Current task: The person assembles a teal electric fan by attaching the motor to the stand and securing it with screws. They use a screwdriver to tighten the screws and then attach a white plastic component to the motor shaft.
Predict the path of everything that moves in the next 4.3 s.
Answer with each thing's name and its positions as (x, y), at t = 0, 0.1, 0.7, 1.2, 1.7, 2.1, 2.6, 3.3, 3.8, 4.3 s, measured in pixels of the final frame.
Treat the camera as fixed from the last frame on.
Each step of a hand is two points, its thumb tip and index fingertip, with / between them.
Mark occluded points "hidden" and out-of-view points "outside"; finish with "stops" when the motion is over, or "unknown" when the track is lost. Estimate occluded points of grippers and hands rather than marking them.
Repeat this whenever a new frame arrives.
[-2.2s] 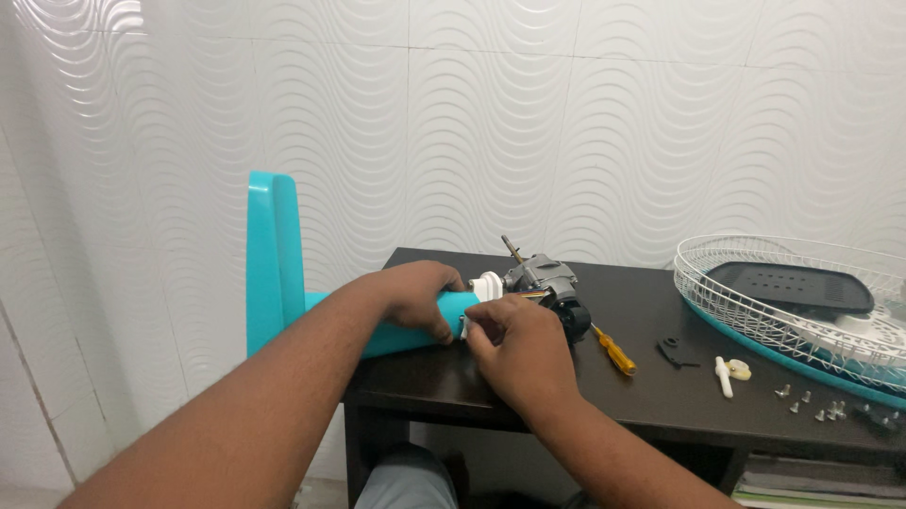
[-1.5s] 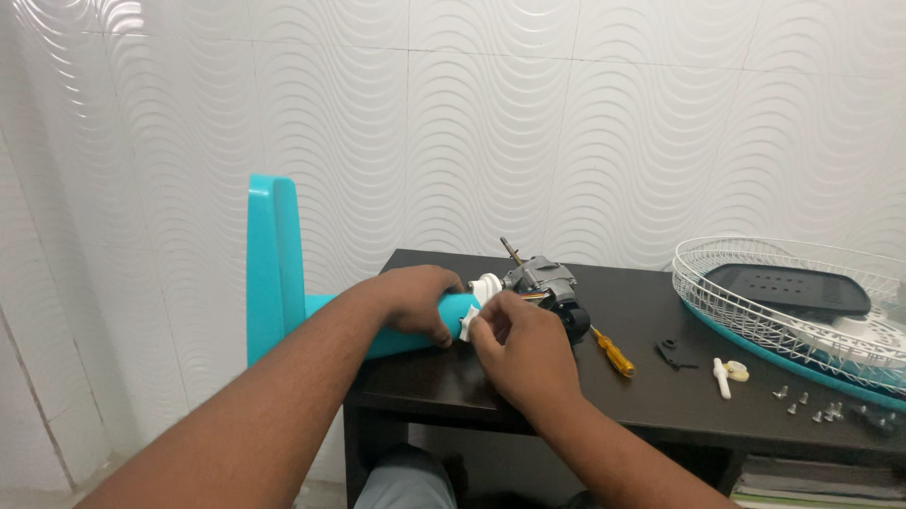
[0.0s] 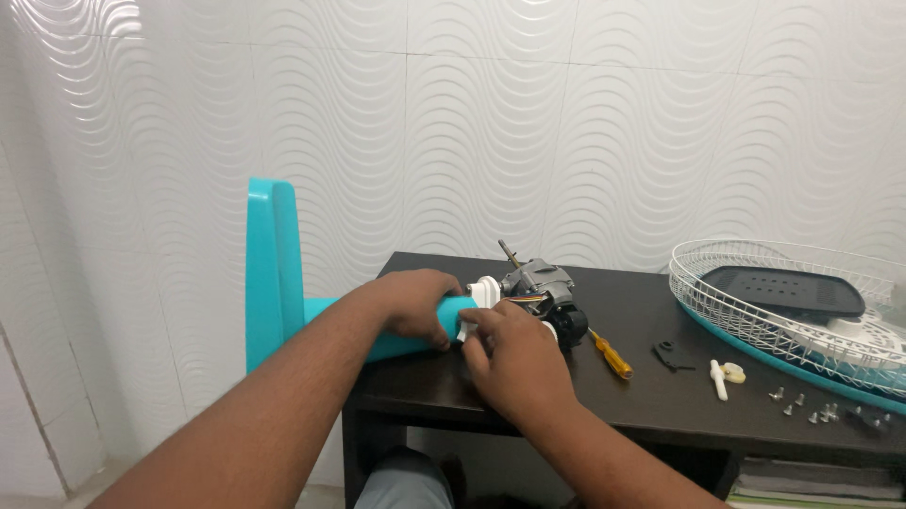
right hand: (470, 341)/(464, 319) (468, 340)/(465, 318) (468, 325)/(482, 339) (463, 319)/(477, 339) (464, 348)/(480, 327) (460, 335)/(471, 360) (455, 348)/(473, 338) (462, 345)/(482, 341) (468, 350)/(468, 322) (465, 336)/(472, 302)

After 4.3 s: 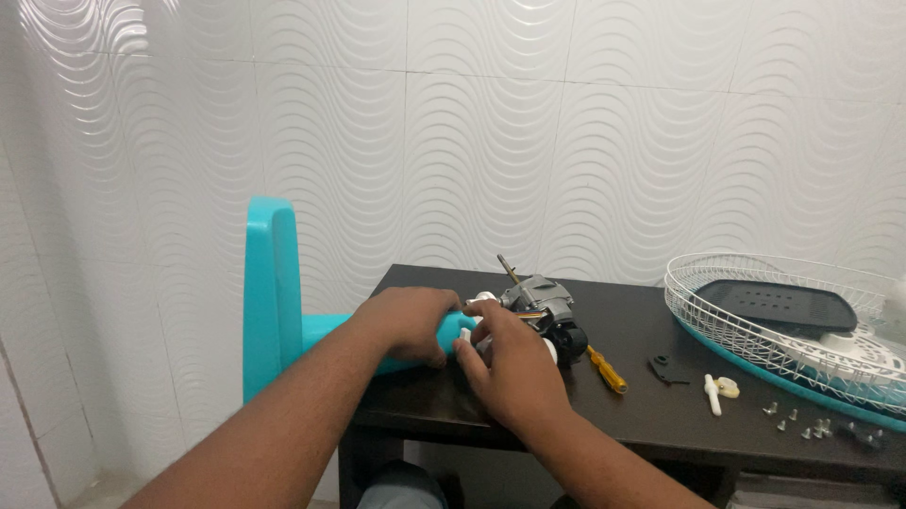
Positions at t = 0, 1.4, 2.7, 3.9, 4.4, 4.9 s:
left hand: (436, 368)/(455, 309) (439, 366)/(456, 309) (431, 368)/(438, 325) (428, 365)/(437, 324) (433, 364)/(435, 321) (462, 356)/(450, 318)
right hand: (462, 348)/(469, 314) (462, 339)/(490, 333) (471, 325)/(461, 355) (443, 345)/(482, 349) (448, 345)/(483, 346) (463, 351)/(485, 355)

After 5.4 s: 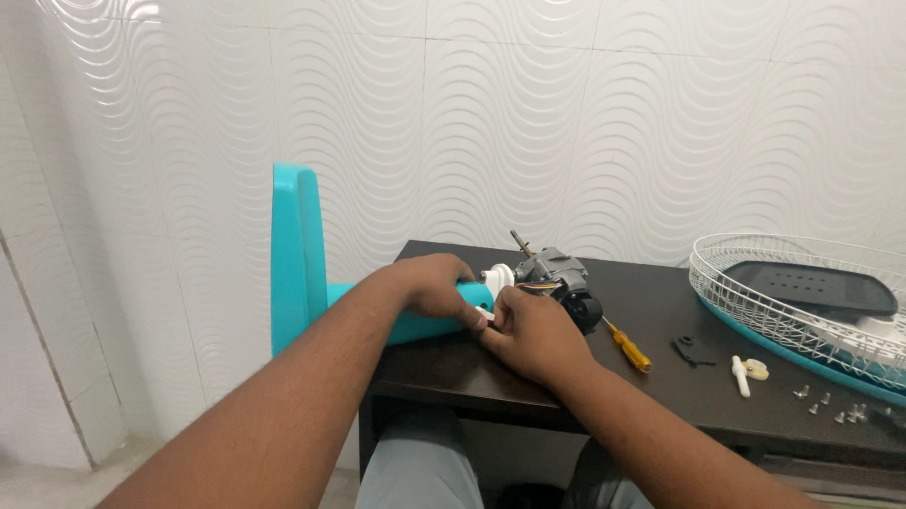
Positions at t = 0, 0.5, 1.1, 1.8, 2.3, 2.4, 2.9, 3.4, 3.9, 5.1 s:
teal fan stand with motor: (411, 325) (409, 324) (410, 329) (409, 331) (410, 328) (409, 331) (367, 311) (403, 328) (397, 328) (356, 298)
white wing knob: (484, 314) (471, 309) (468, 308) (475, 308) (472, 304) (471, 302) (466, 291) (466, 291) (466, 291) (457, 298)
left hand: (478, 331)/(468, 285) (450, 338)/(440, 300) (460, 350)/(438, 305) (463, 348)/(442, 299) (478, 334)/(451, 301) (475, 332)/(454, 300) (477, 310)/(455, 289) (454, 308)/(459, 282) (440, 308)/(455, 283) (445, 340)/(431, 313)
right hand: (483, 332)/(505, 326) (463, 316)/(487, 316) (460, 316)/(499, 335) (461, 310)/(496, 327) (485, 296)/(499, 336) (486, 296)/(497, 333) (483, 306)/(492, 331) (499, 297)/(506, 311) (470, 322)/(473, 291) (448, 300)/(474, 312)

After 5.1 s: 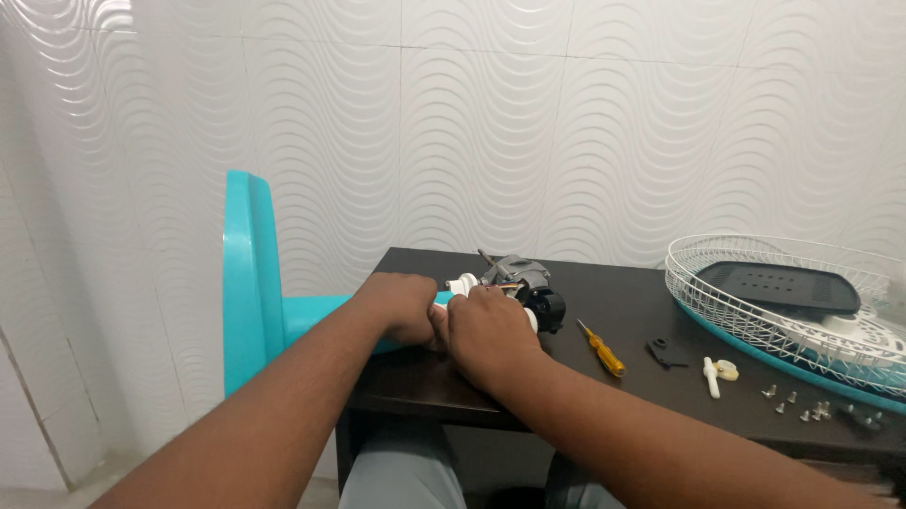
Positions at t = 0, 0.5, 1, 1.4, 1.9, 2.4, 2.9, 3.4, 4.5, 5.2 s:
teal fan stand with motor: (340, 311) (348, 315) (345, 314) (341, 313) (336, 309) (335, 310) (340, 306) (361, 320) (393, 261) (438, 253)
left hand: (431, 350)/(416, 323) (439, 319)/(427, 303) (444, 333)/(425, 302) (437, 338)/(421, 305) (443, 341)/(429, 289) (446, 341)/(426, 289) (448, 350)/(436, 295) (318, 346)/(263, 299) (285, 234)/(263, 207) (347, 201)/(332, 177)
right hand: (431, 310)/(459, 321) (437, 320)/(468, 338) (449, 334)/(470, 344) (454, 348)/(474, 362) (448, 354)/(478, 372) (522, 302)/(567, 269) (511, 324)/(560, 281) (508, 324)/(560, 281) (525, 383)/(585, 305) (551, 417)/(608, 340)

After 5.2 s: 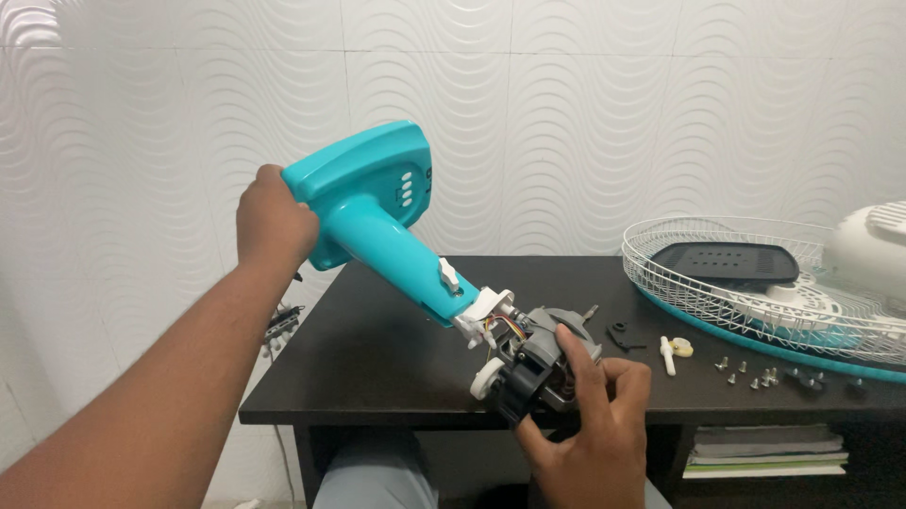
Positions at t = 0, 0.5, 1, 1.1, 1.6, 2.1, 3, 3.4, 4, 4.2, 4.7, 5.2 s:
teal fan stand with motor: (394, 254) (407, 271) (404, 257) (404, 258) (403, 252) (400, 255) stops
white plastic pin: (667, 355) (667, 355) (667, 355) (667, 355) (667, 355) (669, 350) (673, 343) (705, 338) (736, 345) (731, 343) (713, 341) (631, 338)
small cream plastic gear: (682, 348) (682, 348) (682, 348) (682, 348) (682, 348) (682, 348) (682, 348) (682, 348) (676, 343) (677, 341) (660, 338) (609, 348)
left hand: (299, 208)/(281, 184) (327, 229)/(315, 214) (457, 312)/(422, 268) (480, 341)/(440, 287) (473, 404)/(455, 283) (462, 380)/(450, 289) (407, 343)/(417, 275) (598, 316)/(607, 254) (672, 354)/(663, 284) (674, 349)/(667, 283) (649, 352)/(672, 271) (600, 356)/(623, 266)
right hand: (513, 408)/(563, 328) (512, 409)/(550, 326) (502, 400)/(543, 311) (499, 408)/(539, 308) (498, 390)/(527, 309) (587, 360)/(593, 325) (687, 365)/(705, 386) (727, 360)/(738, 390) (751, 362)/(778, 378) (748, 362)/(775, 377) (733, 341)/(745, 346) (644, 335)/(655, 340)

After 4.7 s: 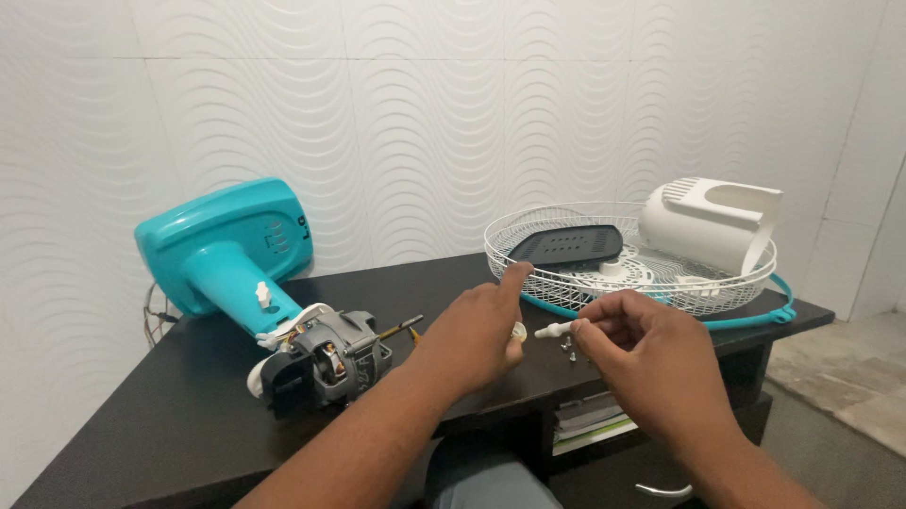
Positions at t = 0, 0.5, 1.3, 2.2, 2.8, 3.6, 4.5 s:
white plastic pin: (556, 329) (482, 345) (451, 359) (448, 302) (471, 287) (488, 310) (453, 325)
small cream plastic gear: (518, 332) (468, 356) (450, 368) (407, 292) (420, 311) (421, 351) (440, 367)
left hand: (513, 346)/(521, 267) (466, 362)/(475, 270) (452, 371)/(464, 284) (402, 285)/(412, 288) (422, 310)/(364, 277) (437, 360)/(405, 262) (449, 372)/(431, 285)
right hand: (573, 325)/(584, 327) (498, 336)/(510, 338) (465, 349)/(476, 336) (495, 313)/(506, 307) (521, 278)/(524, 274) (499, 318)/(484, 291) (454, 338)/(457, 311)

